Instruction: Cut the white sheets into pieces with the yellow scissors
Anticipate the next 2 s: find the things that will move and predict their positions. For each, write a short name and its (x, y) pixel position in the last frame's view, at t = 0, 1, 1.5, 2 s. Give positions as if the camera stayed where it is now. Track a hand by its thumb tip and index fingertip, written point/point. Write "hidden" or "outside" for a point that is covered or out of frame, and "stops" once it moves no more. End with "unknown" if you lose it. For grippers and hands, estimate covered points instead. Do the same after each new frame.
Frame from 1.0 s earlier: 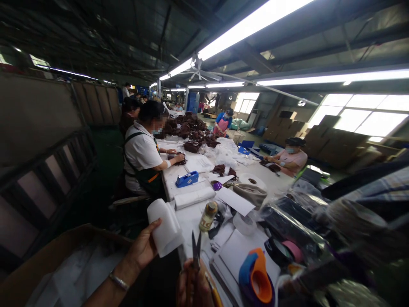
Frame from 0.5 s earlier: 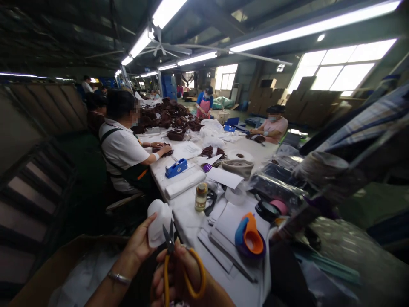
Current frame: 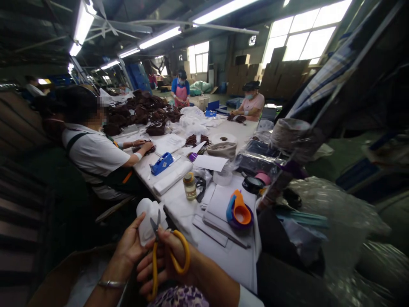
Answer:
yellow-handled scissors: (160, 244) (171, 241) (170, 236) (169, 239)
folded white sheet: (150, 219) (145, 211) stops
left hand: (151, 216)/(159, 212) (148, 209)/(146, 206) stops
right hand: (166, 224)/(147, 249) (175, 229)/(157, 241) (173, 232)/(160, 246) (174, 239)/(157, 251)

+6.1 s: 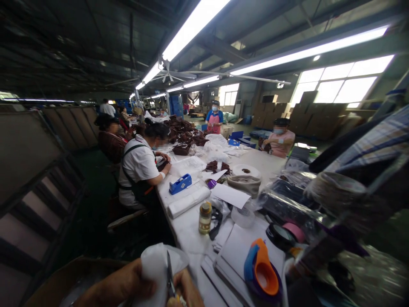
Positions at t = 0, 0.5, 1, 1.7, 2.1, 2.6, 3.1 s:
yellow-handled scissors: hidden hidden hidden (188, 273) (189, 289) outside outside
folded white sheet: hidden (158, 267) (132, 287) outside outside outside outside

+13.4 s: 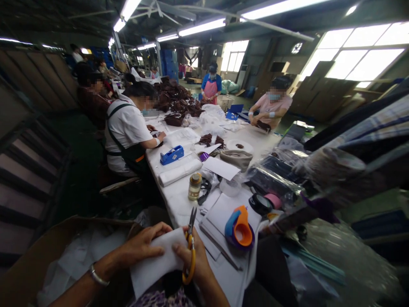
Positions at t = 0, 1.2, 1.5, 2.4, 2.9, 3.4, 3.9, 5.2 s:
yellow-handled scissors: (190, 245) hidden hidden (190, 222) (195, 219) (194, 231) (202, 245) (182, 245)
folded white sheet: (158, 259) (177, 252) (180, 251) (176, 218) (174, 215) (172, 222) (179, 229) (173, 234)

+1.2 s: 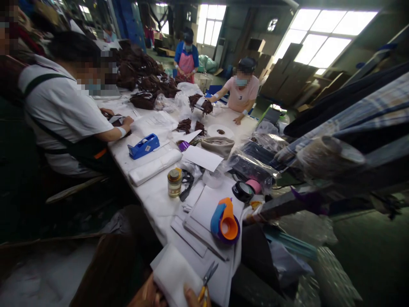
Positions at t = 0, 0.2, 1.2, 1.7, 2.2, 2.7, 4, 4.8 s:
yellow-handled scissors: hidden hidden (172, 227) (175, 229) (175, 246) (187, 257) (161, 266) (176, 266)
folded white sheet: (157, 270) (161, 266) (154, 226) (148, 229) (145, 241) (157, 245) (147, 258) (139, 252)

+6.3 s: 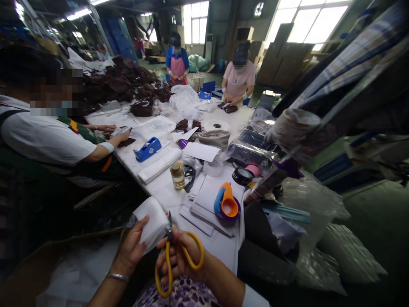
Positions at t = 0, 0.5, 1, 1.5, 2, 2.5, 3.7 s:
yellow-handled scissors: (173, 245) (167, 245) (165, 245) (159, 251) (162, 251) (159, 259) (164, 260)
folded white sheet: (150, 223) (147, 222) (141, 221) (135, 223) (138, 230) (137, 233) hidden
left hand: (154, 218)/(164, 213) (149, 216)/(159, 213) (144, 218)/(152, 212) (134, 219)/(143, 210) (140, 225)/(151, 219) (138, 230)/(149, 221) unknown
right hand: (176, 225)/(159, 249) (169, 231)/(154, 252) (160, 245)/(151, 261) (159, 251)/(146, 266) (158, 244)/(147, 259) (160, 250)/(144, 268) (151, 263)/(157, 262)

